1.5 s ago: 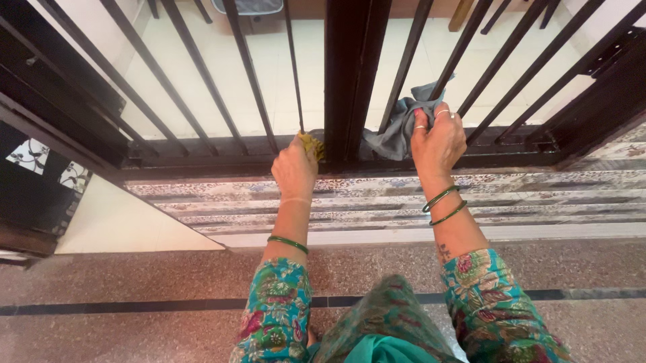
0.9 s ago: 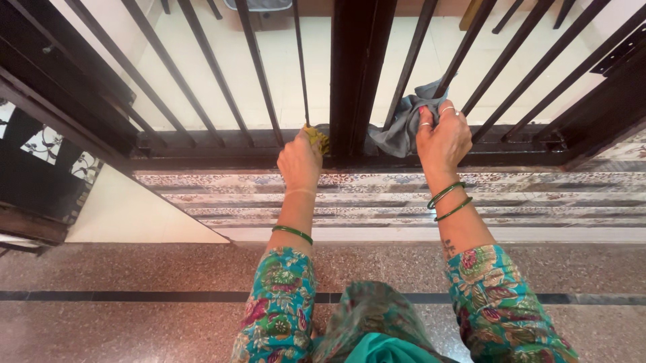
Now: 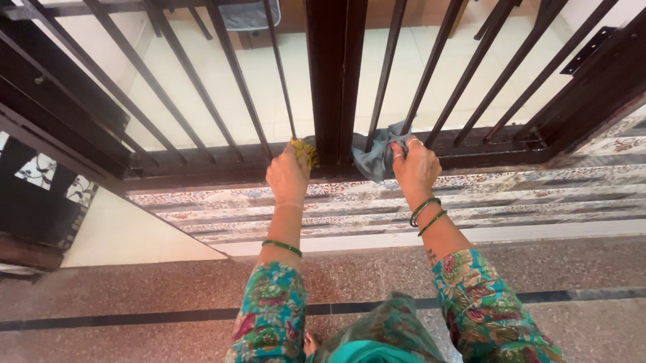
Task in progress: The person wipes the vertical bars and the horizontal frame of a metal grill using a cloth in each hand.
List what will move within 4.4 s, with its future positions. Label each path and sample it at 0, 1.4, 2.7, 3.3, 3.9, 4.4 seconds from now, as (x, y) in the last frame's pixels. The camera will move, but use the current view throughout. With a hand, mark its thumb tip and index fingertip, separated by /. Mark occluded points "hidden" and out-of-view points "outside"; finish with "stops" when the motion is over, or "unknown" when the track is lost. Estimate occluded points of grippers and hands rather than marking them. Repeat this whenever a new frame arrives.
blue-grey cloth: (382, 151) (427, 105) (474, 93) (460, 137) (492, 95) (468, 139)
yellow cloth: (300, 150) (359, 143) (379, 154) (376, 152) (374, 156) (373, 156)
left hand: (301, 155)/(294, 147) (364, 141)/(357, 139) (370, 160)/(366, 141) (366, 155)/(361, 141) stops
right hand: (394, 145)/(406, 149) (431, 103)/(437, 103) (467, 105)/(481, 79) (473, 137)/(482, 123) (488, 113)/(497, 90) (465, 152)/(464, 136)

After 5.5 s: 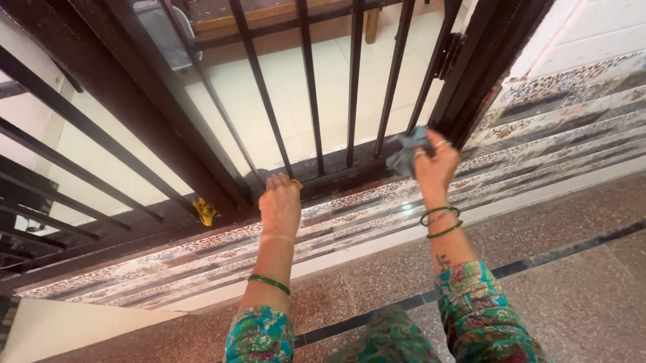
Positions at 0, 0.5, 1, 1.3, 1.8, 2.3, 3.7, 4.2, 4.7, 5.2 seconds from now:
blue-grey cloth: (407, 150) (451, 100) (429, 142) (414, 140) (388, 159) (385, 156) (327, 175) (326, 176) (306, 180) (313, 182)
left hand: (286, 187)/(280, 177) (286, 188)/(280, 174) (286, 187)/(281, 176) (288, 188)/(282, 175) (289, 187)/(282, 174) (289, 187)/(282, 174) (293, 190)/(285, 175) (300, 191)/(291, 173) (303, 191)/(292, 173) (294, 206)/(288, 190)
right hand: (420, 143)/(426, 127) (447, 109)/(456, 93) (431, 150)/(441, 138) (414, 152)/(416, 139) (399, 169)/(399, 154) (388, 168)/(389, 158) (335, 185)/(331, 183) (333, 190)/(331, 183) (315, 193)/(303, 176) (320, 190)/(315, 186)

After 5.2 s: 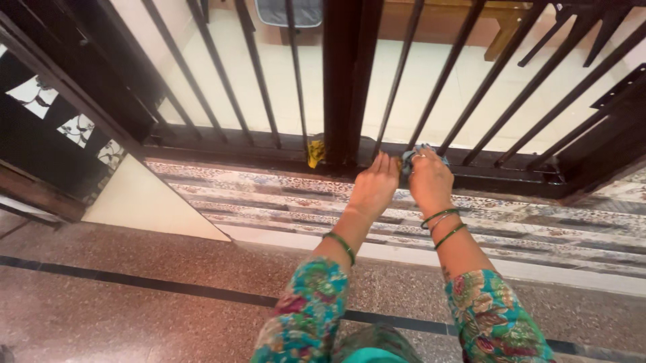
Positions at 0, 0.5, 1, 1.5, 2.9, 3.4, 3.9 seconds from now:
blue-grey cloth: (414, 157) (417, 166) (406, 173) (349, 167) (320, 182) (270, 142) (267, 143)
yellow cloth: hidden hidden (307, 143) (303, 149) (270, 144) (257, 139) (232, 138)
left hand: (388, 174)/(389, 156) (296, 157)/(298, 138) (302, 154)/(302, 146) (295, 157)/(294, 144) (264, 156)/(266, 136) (255, 159)/(257, 141) (227, 154)/(231, 138)
right hand: (418, 168)/(414, 162) (424, 172)/(421, 166) (414, 181)/(415, 166) (348, 172)/(351, 164) (318, 186)/(320, 172) (275, 157)/(273, 148) (275, 153)/(272, 149)

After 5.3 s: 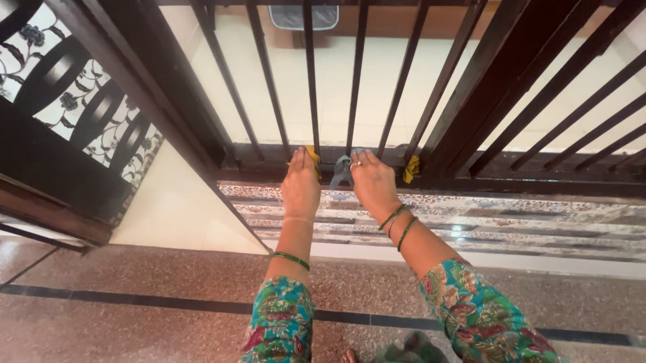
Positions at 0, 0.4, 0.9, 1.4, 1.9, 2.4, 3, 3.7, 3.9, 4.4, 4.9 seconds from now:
blue-grey cloth: (343, 169) (339, 174) (322, 168) (317, 178) (305, 172) (327, 116) (317, 156) (348, 119) (343, 141) (363, 155) (386, 127)
yellow cloth: (311, 156) (296, 160) (290, 155) (268, 166) (267, 155) (247, 119) (268, 141) (291, 115) (297, 132) (293, 153) (256, 113)
left hand: (307, 170)/(305, 150) (292, 173)/(289, 154) (287, 173)/(284, 151) (268, 176)/(262, 161) (264, 171)/(261, 152) (249, 122)/(228, 102) (269, 131)/(254, 123) (290, 106)/(277, 97) (294, 122)/(283, 119) (288, 145)/(279, 141) (253, 104)/(241, 97)
right hand: (361, 171)/(355, 157) (357, 175)/(353, 169) (339, 174)/(335, 154) (325, 176)/(317, 165) (319, 175)/(312, 159) (342, 119)/(328, 102) (334, 160)/(321, 144) (365, 124)/(351, 97) (360, 150)/(348, 127) (379, 155)/(368, 139) (405, 132)/(395, 107)

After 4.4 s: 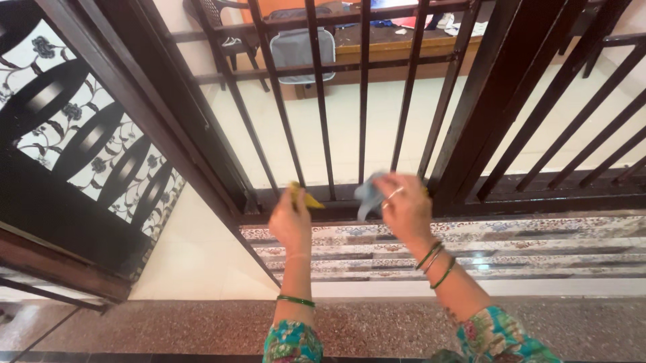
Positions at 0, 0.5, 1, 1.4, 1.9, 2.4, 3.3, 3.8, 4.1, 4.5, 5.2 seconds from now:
blue-grey cloth: (370, 195) (389, 168) (383, 203) (435, 144) (425, 173) (412, 190) (391, 194) (374, 199) (369, 201) (369, 199) (397, 190)
yellow cloth: (304, 197) (269, 163) (283, 194) (232, 162) (246, 179) (260, 202) (277, 195) (300, 196) (300, 197) (297, 196) (320, 191)
left hand: (299, 189)/(291, 186) (267, 155)/(256, 150) (278, 183)/(271, 185) (230, 161)/(210, 152) (251, 178)/(239, 173) (263, 203)/(256, 204) (280, 202)/(271, 191) (304, 203)/(297, 194) (297, 210)/(294, 192) (297, 207)/(293, 196) (329, 203)/(325, 195)
right hand: (386, 194)/(374, 180) (408, 172)/(396, 151) (399, 206)/(388, 190) (450, 153)/(447, 124) (438, 177)/(447, 152) (424, 196)/(432, 179) (403, 207)/(406, 189) (387, 208)/(375, 191) (363, 214)/(368, 194) (371, 206)/(366, 197) (395, 207)/(398, 201)

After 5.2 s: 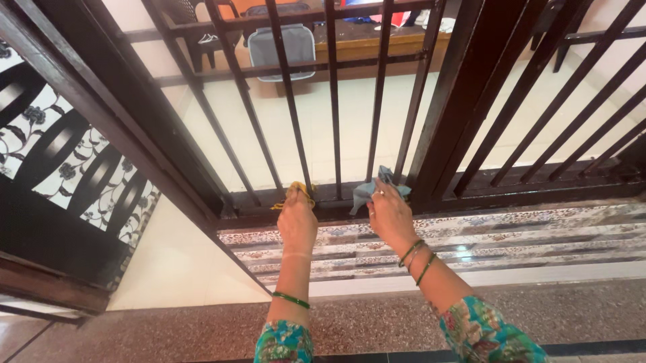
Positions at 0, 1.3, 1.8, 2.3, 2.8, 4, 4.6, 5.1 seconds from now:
blue-grey cloth: (373, 189) (395, 188) (462, 168) (491, 156) (474, 180) (501, 187) (564, 142) (536, 187)
yellow cloth: (297, 192) (326, 192) (325, 191) (332, 193) (388, 175) (377, 186) stops
left hand: (306, 203)/(302, 195) (332, 205)/(334, 200) (329, 199)/(330, 199) (339, 200)/(339, 198) (392, 187)/(392, 177) (386, 196)/(384, 195) (384, 191)/(381, 188) (386, 190)/(381, 186)
right hand: (371, 205)/(375, 199) (398, 188)/(404, 195) (466, 182)/(467, 170) (499, 171)/(493, 143) (487, 190)/(477, 169) (514, 197)/(500, 181) (564, 155)/(570, 129) (548, 197)/(538, 178)

